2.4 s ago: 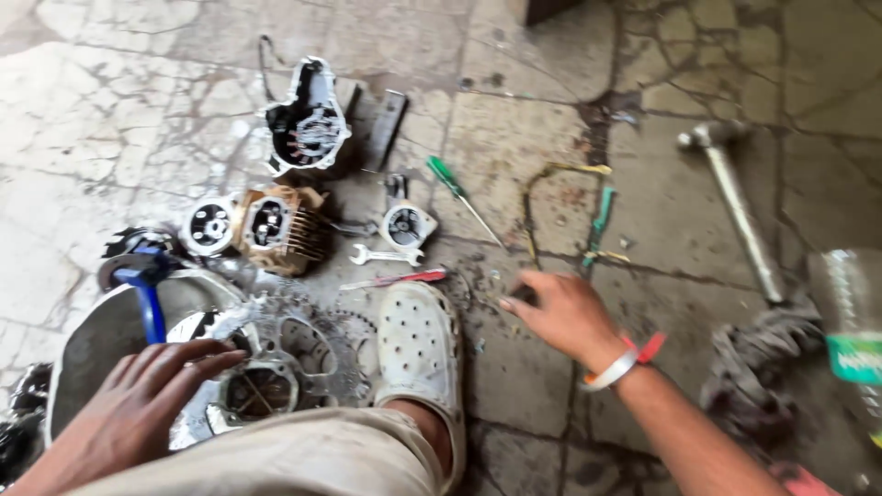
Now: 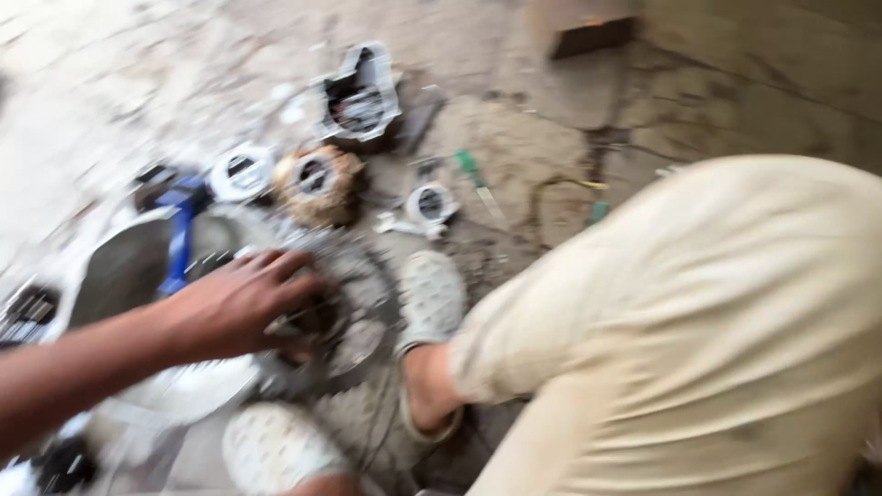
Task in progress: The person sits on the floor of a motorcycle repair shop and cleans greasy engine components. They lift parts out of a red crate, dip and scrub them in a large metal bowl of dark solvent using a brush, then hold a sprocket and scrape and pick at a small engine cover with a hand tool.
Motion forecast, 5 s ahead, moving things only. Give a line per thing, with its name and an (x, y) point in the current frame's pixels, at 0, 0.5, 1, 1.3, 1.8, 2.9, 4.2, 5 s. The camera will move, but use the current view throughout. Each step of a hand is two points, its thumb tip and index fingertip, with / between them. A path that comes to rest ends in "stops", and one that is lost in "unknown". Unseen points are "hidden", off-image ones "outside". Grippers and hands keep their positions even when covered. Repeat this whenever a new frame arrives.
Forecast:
small round metal engine cover: (309, 317) (326, 313) (333, 321) (340, 316) (350, 318) (352, 310) (360, 303) (359, 305)
red utility knife: hidden (489, 251) (435, 272) (427, 274) (398, 305) (395, 299) (380, 294) (435, 281)
left hand: (300, 361)/(332, 279) (302, 355)/(339, 271) (327, 370)/(315, 250) (321, 373)/(347, 266) (332, 368)/(343, 274) (344, 358)/(334, 270) (366, 345)/(329, 267) (357, 350)/(337, 261)
right hand: (709, 109)/(694, 103) (507, 260)/(482, 237) (433, 278)/(439, 265) (422, 281)/(421, 266) (408, 307)/(393, 287) (414, 310)/(378, 279) (396, 304)/(388, 277) (436, 277)/(420, 263)

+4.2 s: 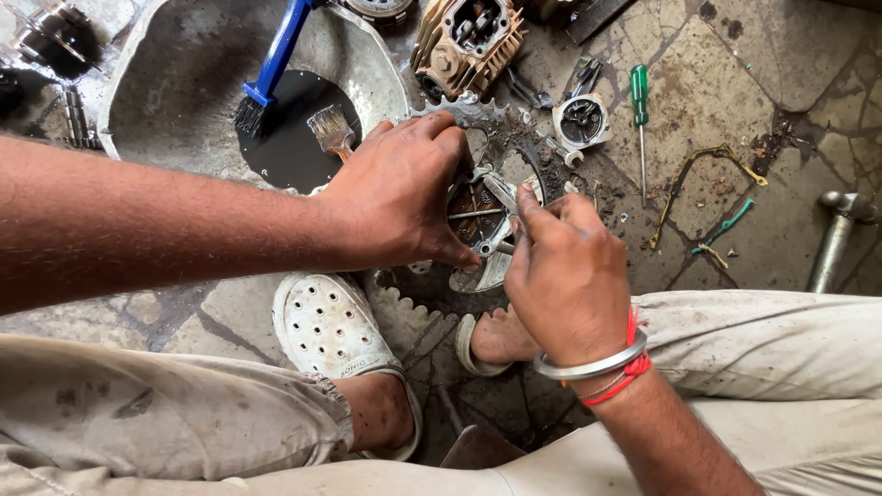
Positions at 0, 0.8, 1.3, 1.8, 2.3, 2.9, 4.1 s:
red utility knife: (521, 214) (606, 221) (574, 238) (566, 245) (554, 299) (556, 278) (537, 311)
left hand: (470, 265)/(448, 156) (457, 268)/(464, 153) (457, 272)/(473, 148) (455, 272)/(473, 150) (457, 272)/(482, 167) (456, 272)/(486, 167) (463, 264)/(477, 163)
right hand: (524, 230)/(520, 194) (588, 214)/(572, 190) (565, 231)/(558, 221) (561, 236)/(552, 229) (537, 237)/(535, 240) (541, 235)/(535, 229) (534, 223)/(524, 233)

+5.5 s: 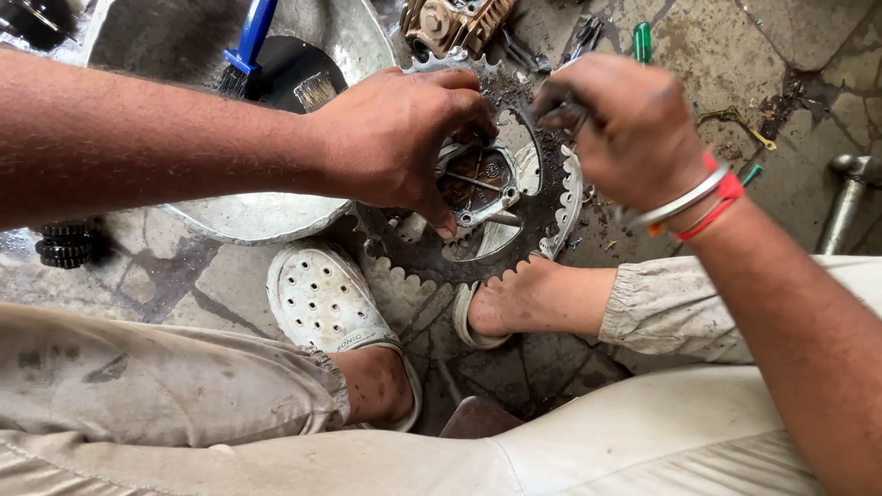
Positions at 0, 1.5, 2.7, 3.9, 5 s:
red utility knife: (568, 110) (555, 229) (542, 215) (535, 211) (515, 275)
right hand: (571, 92)/(556, 104) (541, 209)/(538, 192) (533, 204)/(529, 195) (527, 202)/(524, 195) (513, 206)/(509, 197)

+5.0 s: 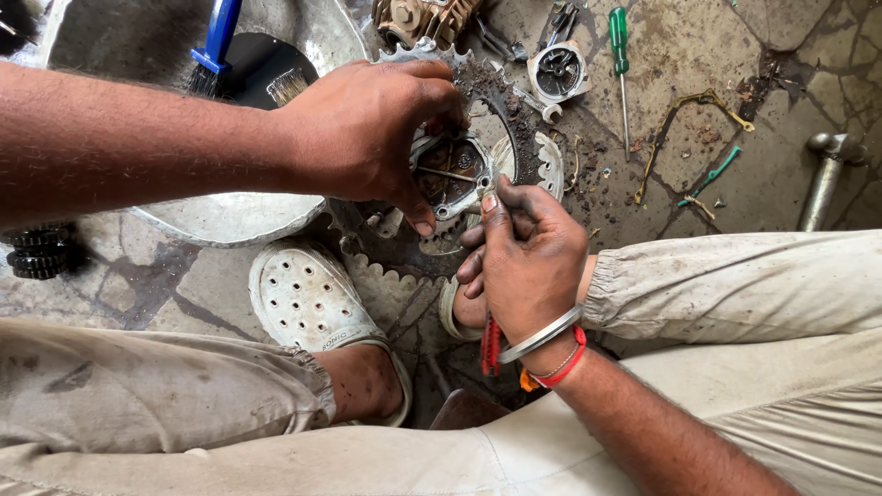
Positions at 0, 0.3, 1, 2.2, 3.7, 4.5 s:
red utility knife: (492, 269) (494, 269) (515, 250) (535, 187) (529, 212) (511, 234)
right hand: (485, 200)/(482, 191) (487, 200)/(483, 192) (488, 200)/(483, 187) (525, 183)/(502, 160) (514, 202)/(502, 180) (488, 219)/(495, 212)

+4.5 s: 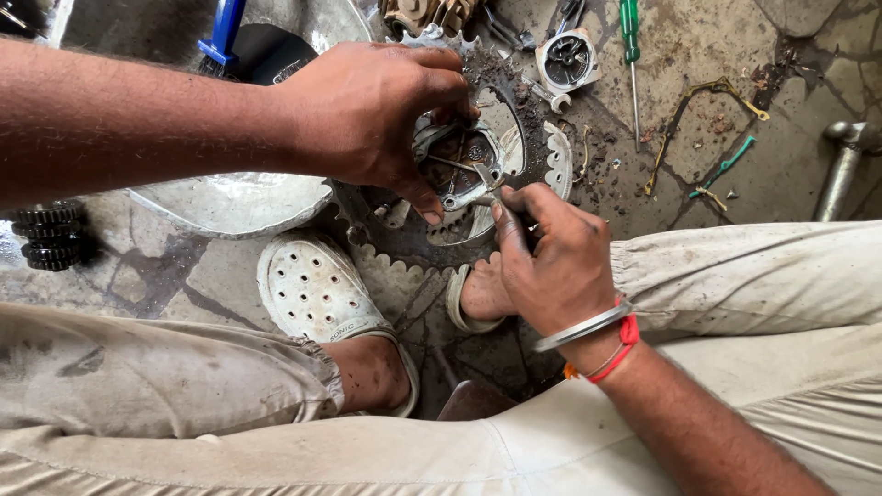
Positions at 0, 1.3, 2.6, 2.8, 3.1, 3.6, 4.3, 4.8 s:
red utility knife: (521, 225) (538, 219) (538, 218) (532, 219) (528, 225) (512, 231) (546, 211) (543, 210)
left hand: (425, 219)/(463, 106) (425, 218)/(465, 101) (429, 215)/(467, 98) (428, 216)/(466, 97) (427, 215)/(465, 101) (427, 215)/(462, 98) (445, 216)/(451, 84) (446, 222)/(467, 92)
right hand: (498, 210)/(505, 202) (521, 218)/(527, 203) (526, 211)/(518, 194) (518, 213)/(509, 199) (515, 217)/(506, 205) (491, 222)/(491, 211) (527, 200)/(516, 186) (528, 208)/(517, 194)

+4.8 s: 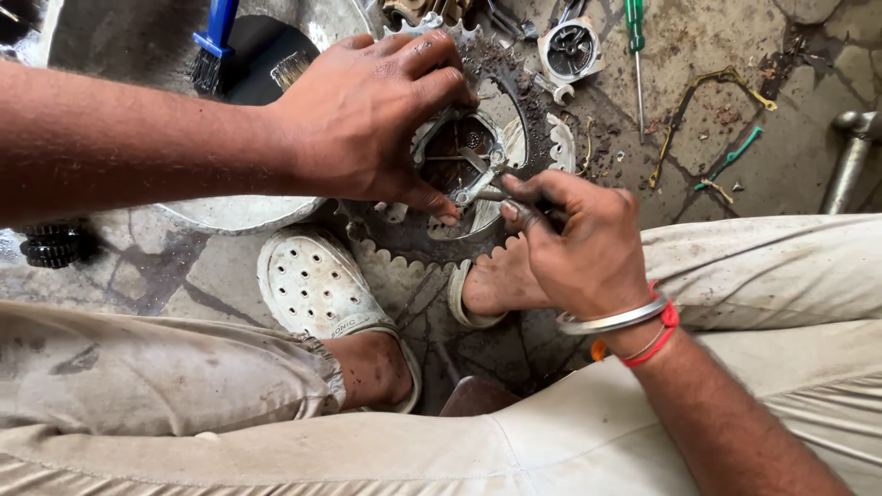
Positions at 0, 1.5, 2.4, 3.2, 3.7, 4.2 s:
red utility knife: (537, 207) (527, 213) (524, 238) (530, 249) (547, 175) (576, 189)
right hand: (523, 205)/(512, 191) (516, 205)/(495, 195) (500, 201)/(493, 188) (501, 186)/(496, 202) (485, 177)/(510, 161) (527, 166)/(534, 167)

